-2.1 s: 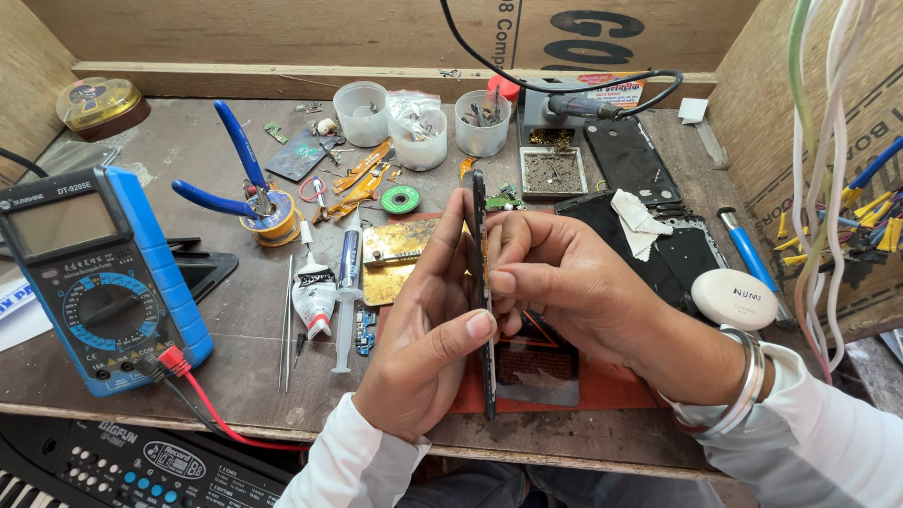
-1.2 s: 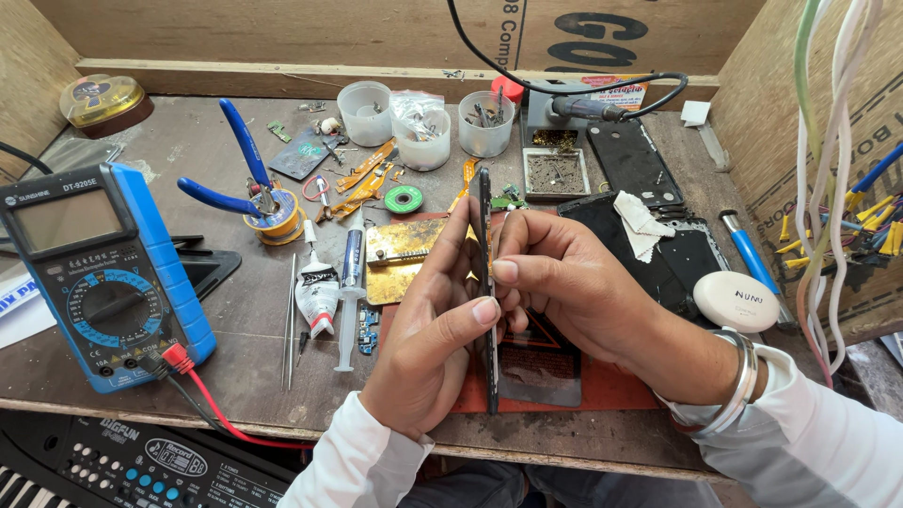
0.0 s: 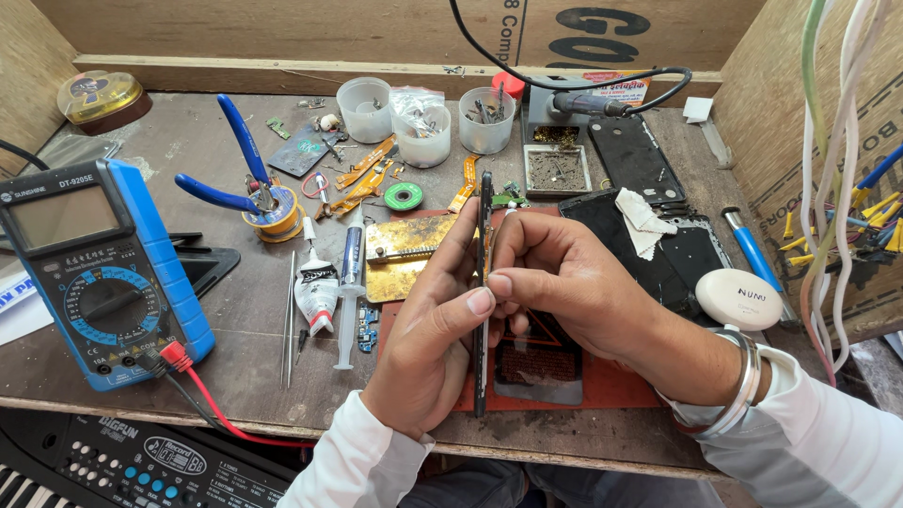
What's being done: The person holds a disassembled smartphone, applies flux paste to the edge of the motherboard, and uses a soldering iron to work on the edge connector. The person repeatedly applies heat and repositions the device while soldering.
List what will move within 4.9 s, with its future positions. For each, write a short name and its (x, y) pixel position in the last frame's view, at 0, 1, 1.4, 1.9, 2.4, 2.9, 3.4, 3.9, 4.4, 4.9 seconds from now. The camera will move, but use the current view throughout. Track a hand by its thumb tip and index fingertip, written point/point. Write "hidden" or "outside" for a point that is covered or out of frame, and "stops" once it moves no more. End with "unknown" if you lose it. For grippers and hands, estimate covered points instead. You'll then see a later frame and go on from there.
disassembled black smartphone: (483, 292) (474, 290) (477, 291) (476, 292) (476, 287) (478, 281) (478, 280) (477, 279) (475, 277) (470, 274)
left hand: (479, 296)/(481, 208) (457, 289)/(494, 214) (465, 293)/(488, 211) (465, 297)/(488, 209) (468, 288)/(478, 203) (481, 290)/(468, 195) (479, 291)/(467, 191) (480, 288)/(465, 195) (478, 285)/(464, 197) (476, 280)/(463, 195)
right hand: (500, 277)/(511, 282) (491, 281)/(503, 281) (497, 269)/(506, 278) (496, 270)/(504, 279) (495, 267)/(500, 259) (498, 263)/(500, 254) (497, 263)/(500, 252) (496, 259)/(496, 248) (493, 258)/(496, 247) (491, 253)/(491, 247)

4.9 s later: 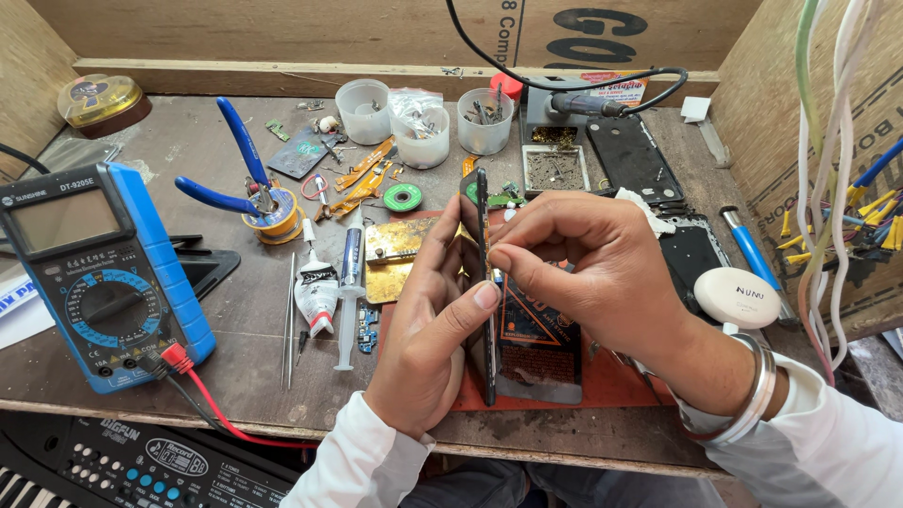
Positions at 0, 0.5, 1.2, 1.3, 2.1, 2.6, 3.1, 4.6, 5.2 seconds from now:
disassembled black smartphone: (481, 284) (473, 269) (471, 270) (470, 269) (468, 269) (468, 269) (468, 270) (484, 278) (486, 282)
left hand: (490, 292)/(472, 196) (476, 277)/(462, 187) (476, 281)/(452, 185) (476, 280)/(450, 185) (472, 279)/(446, 185) (473, 280)/(444, 184) (473, 281)/(447, 186) (484, 284)/(460, 209) (487, 286)/(477, 205)
right hand: (504, 260)/(503, 253) (498, 249)/(494, 243) (495, 259)/(497, 259) (494, 260)/(495, 260) (492, 260)/(499, 266) (491, 263)/(498, 265) (494, 261)/(501, 266) (512, 269)/(516, 275) (506, 272)/(509, 270)

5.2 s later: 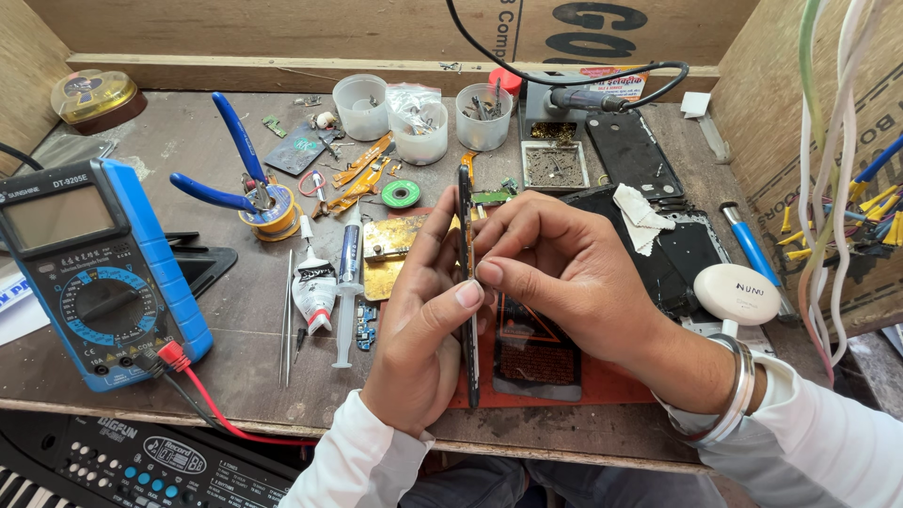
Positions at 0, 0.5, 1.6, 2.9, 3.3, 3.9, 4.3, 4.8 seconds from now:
left hand: (468, 291)/(459, 192) (476, 294)/(456, 192) (495, 291)/(444, 189) (488, 290)/(457, 193) (494, 292)/(449, 191) (484, 297)/(457, 196) stops
right hand: (492, 272)/(497, 270) (494, 269)/(502, 271) (498, 268)/(520, 272) (504, 267)/(509, 267) (501, 267)/(512, 267) (505, 271)/(510, 275) stops

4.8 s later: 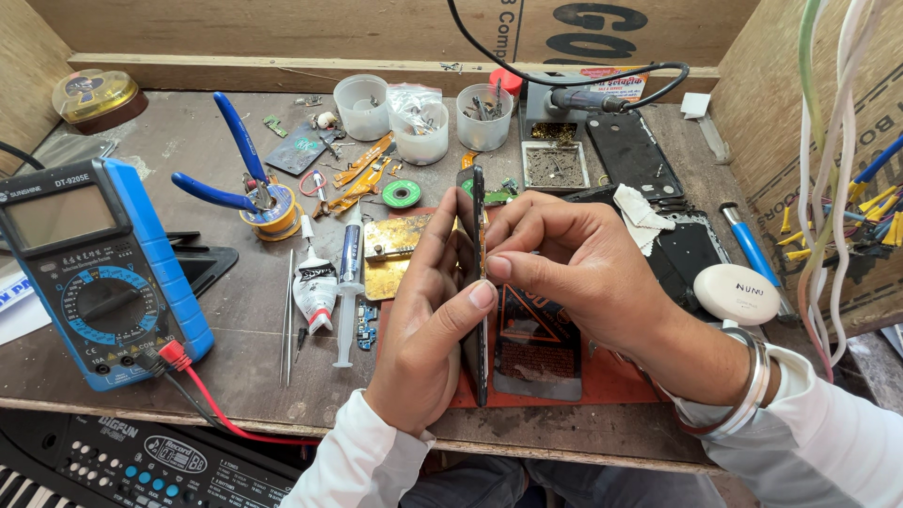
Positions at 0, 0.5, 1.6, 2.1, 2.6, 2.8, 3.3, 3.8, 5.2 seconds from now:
disassembled black smartphone: (477, 281) (478, 278) (473, 285) (452, 283) (456, 295) (454, 296) (336, 499) outside (450, 348)
flux paste syringe: (348, 278) (348, 278) (348, 278) (348, 278) (348, 278) (348, 278) (345, 267) (341, 284) (702, 329)
left hand: (484, 291)/(462, 193) (490, 286)/(454, 193) (481, 292)/(463, 196) (454, 287)/(440, 192) (460, 304)/(467, 200) (450, 309)/(462, 198) (256, 490)/(341, 390) outside/(366, 443) (442, 368)/(433, 344)
right hand: (500, 268)/(507, 272) (504, 265)/(506, 264) (571, 193)/(553, 240) (661, 166)/(622, 217) (626, 271)/(606, 274) (607, 238)/(588, 236) (389, 300)/(345, 295) (359, 280)/(331, 278) outside/(713, 326)

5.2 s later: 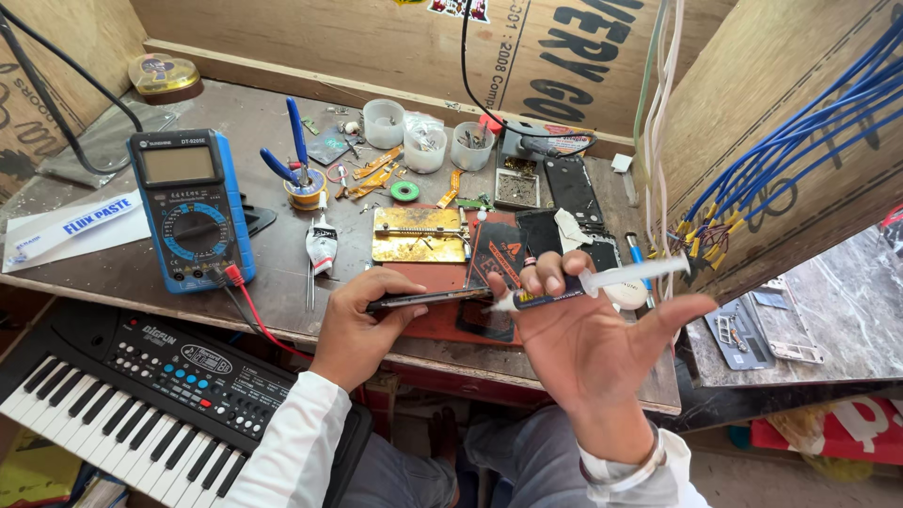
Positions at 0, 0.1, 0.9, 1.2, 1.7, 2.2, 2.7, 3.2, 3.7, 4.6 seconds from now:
flux paste syringe: (581, 286) (581, 282) (557, 251) (558, 270) (559, 276) stops
right hand: (718, 308)/(582, 279) (716, 278)/(586, 289) (600, 241)/(598, 196) (694, 272)/(585, 298) (683, 263)/(591, 307) (682, 268)/(591, 312) stops

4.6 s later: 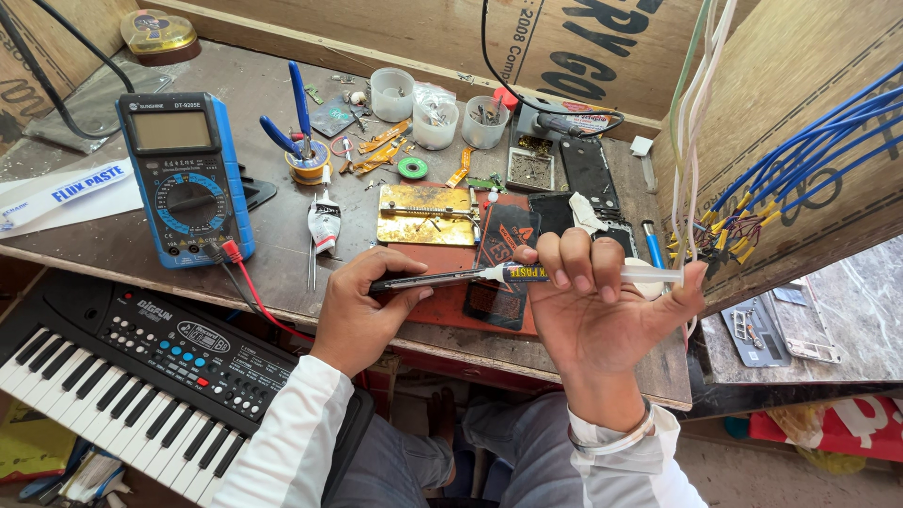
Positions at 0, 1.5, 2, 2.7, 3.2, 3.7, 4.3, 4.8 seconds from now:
flux paste syringe: (578, 274) (413, 199) (406, 207) (411, 187) stops
corded soldering iron: (557, 123) (557, 123) (557, 123) (562, 120) (564, 156) (559, 168) (561, 151) (521, 242)
left hand: (427, 292)/(419, 270) (419, 296)/(411, 281) (419, 293)/(411, 276) (416, 289)/(408, 274) (417, 290)/(408, 274) (415, 288)/(406, 272) (413, 284)/(404, 269) (411, 279)/(404, 264)
right hand: (713, 266)/(610, 306) (432, 206)/(399, 201) (433, 215)/(390, 203) (542, 118)/(559, 109) (547, 150)/(546, 135) (539, 161)/(542, 142) (545, 154)/(548, 127) (501, 293)/(513, 237)

